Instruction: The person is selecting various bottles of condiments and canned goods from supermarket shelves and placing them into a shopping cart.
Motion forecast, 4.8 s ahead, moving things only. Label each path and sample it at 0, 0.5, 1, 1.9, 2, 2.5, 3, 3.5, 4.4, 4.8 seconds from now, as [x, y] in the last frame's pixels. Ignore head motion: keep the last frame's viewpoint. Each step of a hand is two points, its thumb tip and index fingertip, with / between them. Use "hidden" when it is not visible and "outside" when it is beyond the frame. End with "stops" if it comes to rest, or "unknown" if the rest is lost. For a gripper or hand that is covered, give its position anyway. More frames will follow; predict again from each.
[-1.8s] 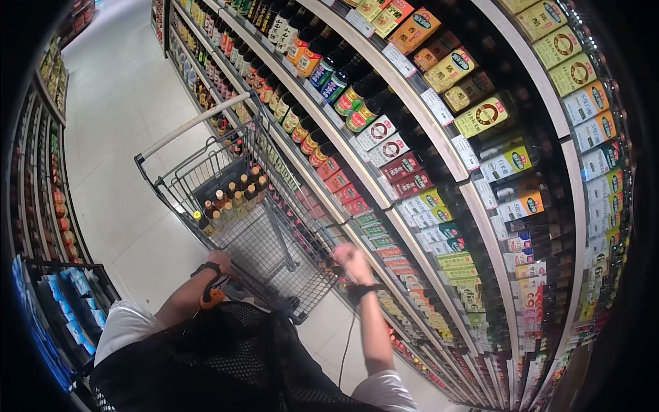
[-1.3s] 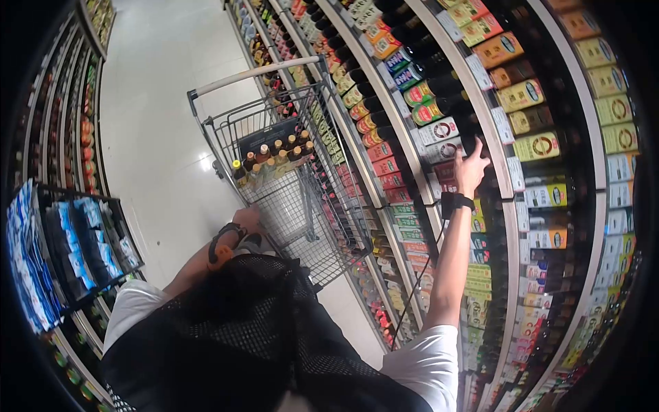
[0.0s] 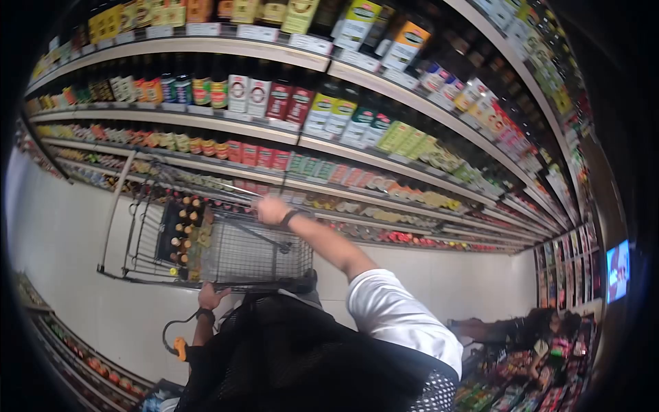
metal shopping cart: [214, 235] [216, 237] [214, 237] [204, 236] [204, 238] [211, 237] [212, 239] [210, 236] [204, 247] [204, 247]
clear vinegar bottle with light green label: [424, 145] [424, 145] [424, 145] [424, 145] [424, 145] [424, 145] [424, 145] [402, 131] [299, 265] [249, 266]
left hand: [226, 294]/[208, 289] [218, 291]/[201, 281] [215, 290]/[204, 283] [213, 290]/[199, 282] [215, 295]/[201, 286] [220, 293]/[208, 289] [216, 289]/[212, 289] [217, 288]/[216, 288] [280, 258]/[287, 237] [226, 247]/[256, 238]
right hand: [264, 233]/[263, 230] [291, 284]/[291, 280] [287, 282]/[283, 279] [278, 278]/[279, 278] [278, 279]/[280, 279] [289, 276]/[288, 276] [414, 122]/[422, 124] [415, 119]/[423, 124] [301, 220]/[315, 218] [243, 275]/[239, 243]

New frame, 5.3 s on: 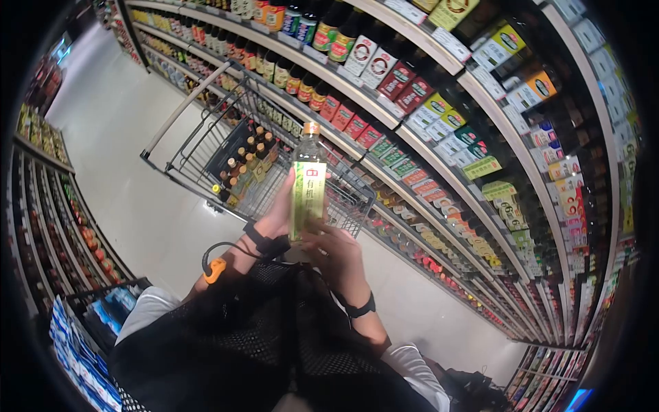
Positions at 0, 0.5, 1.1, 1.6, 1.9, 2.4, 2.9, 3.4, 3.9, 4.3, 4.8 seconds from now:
clear vinegar bottle with light green label: [308, 187] [315, 195] [320, 197] [319, 195] [321, 193] [318, 191] [321, 196] [330, 208] [303, 220] [261, 194] [246, 183]
left hand: [292, 163]/[333, 177] [299, 171]/[335, 181] [304, 175]/[340, 187] [303, 172]/[338, 181] [305, 170]/[340, 179] [302, 169]/[337, 179] [316, 187]/[333, 195] [318, 223]/[328, 195] [292, 230]/[301, 214] [255, 204]/[260, 194] [243, 200]/[242, 188]
right hand: [313, 248]/[313, 234] [326, 238]/[339, 194] [331, 228]/[350, 189] [326, 232]/[334, 229] [331, 234]/[338, 227] [327, 237]/[329, 211] [340, 227]/[354, 188] [337, 203]/[344, 203] [306, 222]/[309, 211] [325, 259]/[329, 250] [324, 253]/[326, 246]

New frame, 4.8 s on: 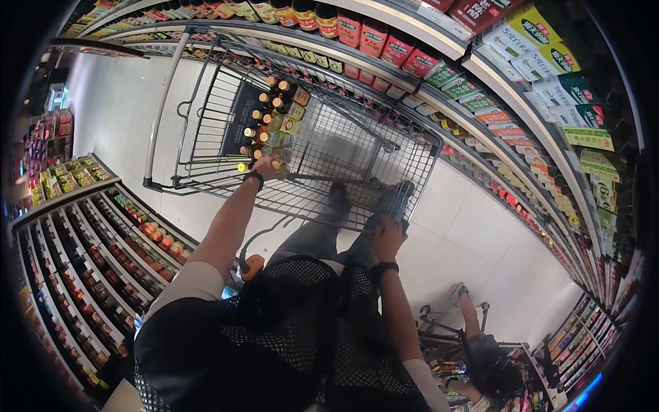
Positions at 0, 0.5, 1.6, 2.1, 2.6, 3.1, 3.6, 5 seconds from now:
metal shopping cart: [304, 134] [301, 134] [303, 134] [315, 133] [313, 139] [317, 144] [319, 146] [324, 150]
left hand: [282, 175]/[279, 159] [274, 182]/[275, 161] [266, 166]/[266, 165] [266, 168]/[263, 164] [316, 215]/[306, 199] [323, 219]/[314, 206] [335, 227]/[323, 213] [344, 229]/[326, 217]
right hand: [381, 226]/[383, 217] [380, 228]/[381, 219] [381, 226]/[381, 221] [363, 226]/[369, 218] [372, 223]/[368, 215] [384, 216]/[376, 214] [391, 215]/[390, 211] [390, 228]/[390, 219]

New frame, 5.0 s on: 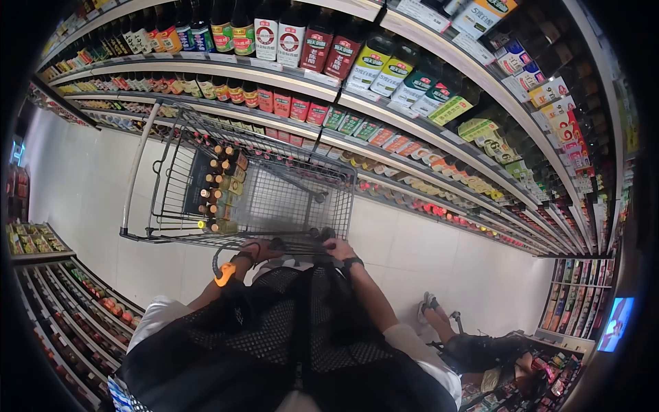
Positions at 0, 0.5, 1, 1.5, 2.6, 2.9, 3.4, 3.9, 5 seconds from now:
dark sauce bottle with orange label: [395, 143] [395, 143] [395, 143] [398, 140] [381, 223] [377, 216] [377, 216] [370, 212] [367, 214]
left hand: [283, 255]/[267, 252] [281, 253]/[267, 248] [273, 246]/[265, 245] [297, 254]/[281, 249] [385, 214]/[389, 215] [380, 210]/[388, 212] [379, 209]/[386, 210] [375, 207]/[380, 207] [374, 211]/[374, 207]
right hand: [325, 251]/[323, 244] [367, 199]/[363, 198] [407, 130]/[408, 132] [404, 132]/[412, 134] [404, 207]/[406, 192] [397, 228]/[392, 212] [400, 242]/[392, 238] [402, 226]/[398, 206] [405, 226]/[407, 200]

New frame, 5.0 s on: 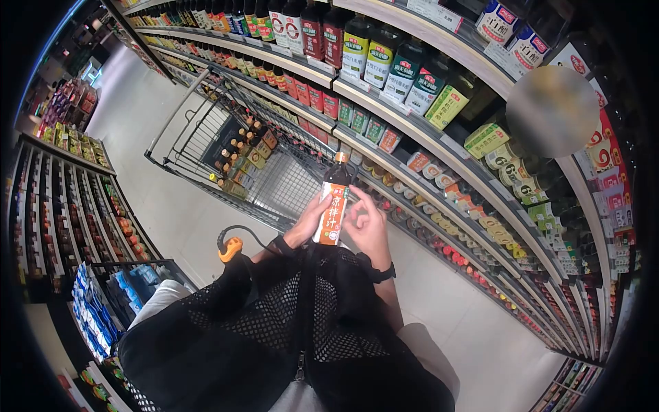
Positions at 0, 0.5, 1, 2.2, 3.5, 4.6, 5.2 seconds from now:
dark sauce bottle with orange label: [333, 204] [319, 200] [321, 199] [303, 196] [271, 146] [267, 134] [267, 134]
left hand: [327, 194]/[336, 195] [303, 185]/[329, 186] [307, 184]/[334, 189] [315, 203]/[306, 188] [279, 147]/[271, 140] [254, 223]/[253, 218] [261, 222]/[259, 225]
right hand: [351, 219]/[357, 187] [342, 235]/[347, 188] [344, 231]/[350, 186] [316, 196]/[321, 181] [339, 214]/[336, 206] [334, 215]/[333, 207] [368, 189]/[366, 188]

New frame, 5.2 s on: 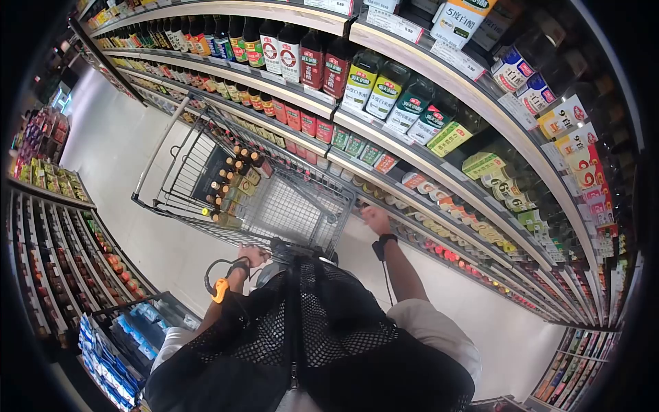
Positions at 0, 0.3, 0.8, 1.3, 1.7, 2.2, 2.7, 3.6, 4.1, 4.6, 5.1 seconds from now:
metal shopping cart: [257, 194] [257, 191] [250, 194] [257, 189] [253, 191] [255, 191] [250, 189] [252, 184] [240, 189] stops
dark sauce bottle with green label: [355, 145] [355, 145] [355, 145] [355, 145] [355, 145] [355, 145] [355, 145] [353, 150] [330, 184] [301, 211] [301, 220]
left hand: [270, 256]/[267, 259] [271, 257]/[269, 257] [273, 257]/[270, 260] [273, 258]/[272, 257] [271, 258]/[268, 258] [273, 257]/[271, 256] [268, 256]/[266, 255] [269, 252]/[267, 252] [293, 182]/[304, 177] [288, 199]/[317, 212] [285, 208]/[315, 220]
right hand: [370, 210]/[368, 209] [395, 176]/[398, 175] [385, 161]/[391, 156] [389, 165]/[394, 158] [373, 152]/[378, 150] [375, 143]/[375, 148] [372, 146]/[374, 147] [351, 146]/[359, 142] [337, 149]/[343, 146] [315, 177]/[323, 154] [313, 185]/[318, 162]

